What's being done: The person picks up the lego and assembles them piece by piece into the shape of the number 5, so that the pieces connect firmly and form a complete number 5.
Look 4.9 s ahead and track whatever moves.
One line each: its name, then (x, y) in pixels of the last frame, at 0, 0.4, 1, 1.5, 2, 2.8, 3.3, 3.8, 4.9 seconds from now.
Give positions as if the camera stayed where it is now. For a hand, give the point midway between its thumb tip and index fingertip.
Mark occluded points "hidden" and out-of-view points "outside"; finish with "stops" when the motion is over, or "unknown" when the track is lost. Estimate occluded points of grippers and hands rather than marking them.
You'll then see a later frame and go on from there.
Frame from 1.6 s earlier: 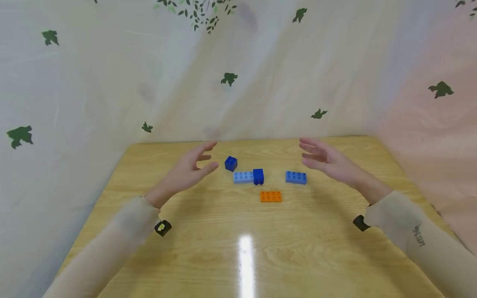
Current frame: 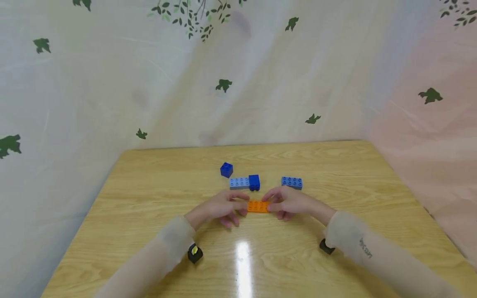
flat orange lego plate: (258, 207) (250, 212) stops
dark blue square lego brick: (254, 182) (254, 182) (254, 182) (254, 182) (254, 182) (254, 184) (254, 185) (254, 191) (255, 203)
right hand: (265, 205) (257, 209) (257, 210) (258, 209) (258, 178) (251, 185) (252, 185) (253, 189) (253, 204)

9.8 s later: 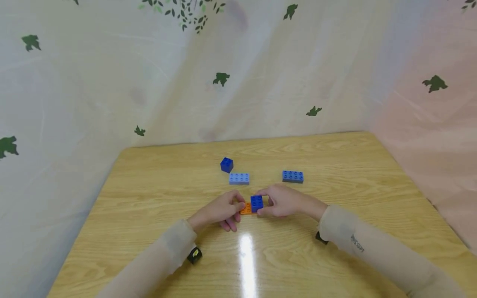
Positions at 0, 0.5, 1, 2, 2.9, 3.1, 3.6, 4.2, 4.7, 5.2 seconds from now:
medium blue long lego brick: (293, 176) (293, 176) (293, 176) (293, 176) (293, 176) (292, 177) (292, 179) (284, 182) (271, 186) (256, 192)
left hand: (245, 205) (245, 204) (245, 205) (246, 205) (245, 206) (246, 205) (247, 205) (246, 205) (246, 204) (244, 195)
right hand: (255, 206) (256, 205) (256, 205) (275, 184) (296, 176) (295, 178) (296, 180) (289, 183) (276, 186) (262, 192)

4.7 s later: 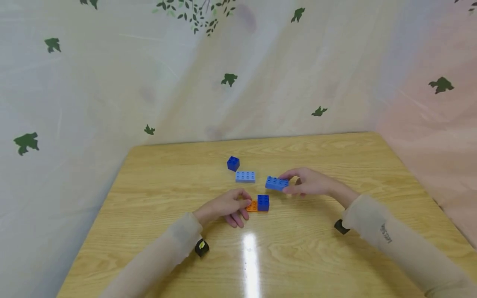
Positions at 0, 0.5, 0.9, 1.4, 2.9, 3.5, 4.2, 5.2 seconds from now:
medium blue long lego brick: (277, 184) (263, 189) (258, 196) stops
left hand: (252, 202) (250, 192) (253, 193) (254, 195) (253, 198) (253, 198) (250, 197) (232, 161)
right hand: (282, 185) (268, 190) (264, 196) stops

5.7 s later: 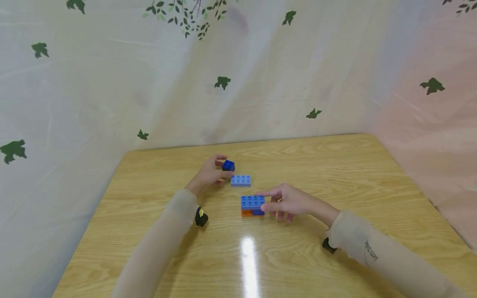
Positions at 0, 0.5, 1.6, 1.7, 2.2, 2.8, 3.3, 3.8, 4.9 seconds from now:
dark blue square lego brick: (228, 166) (229, 166) (225, 170) (225, 171) (226, 174) (236, 184) (242, 193) (244, 195) (247, 194)
left hand: (231, 165) (231, 165) (228, 168) (228, 170) (229, 174) (239, 184) (243, 194) (246, 196) (252, 196)

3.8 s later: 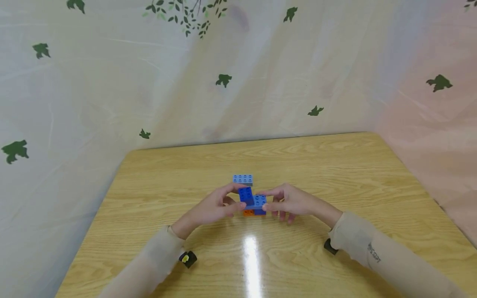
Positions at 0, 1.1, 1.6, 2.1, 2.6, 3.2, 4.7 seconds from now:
right hand: (260, 202) (262, 199) (262, 199) (262, 199) (265, 185) (249, 173) (252, 183)

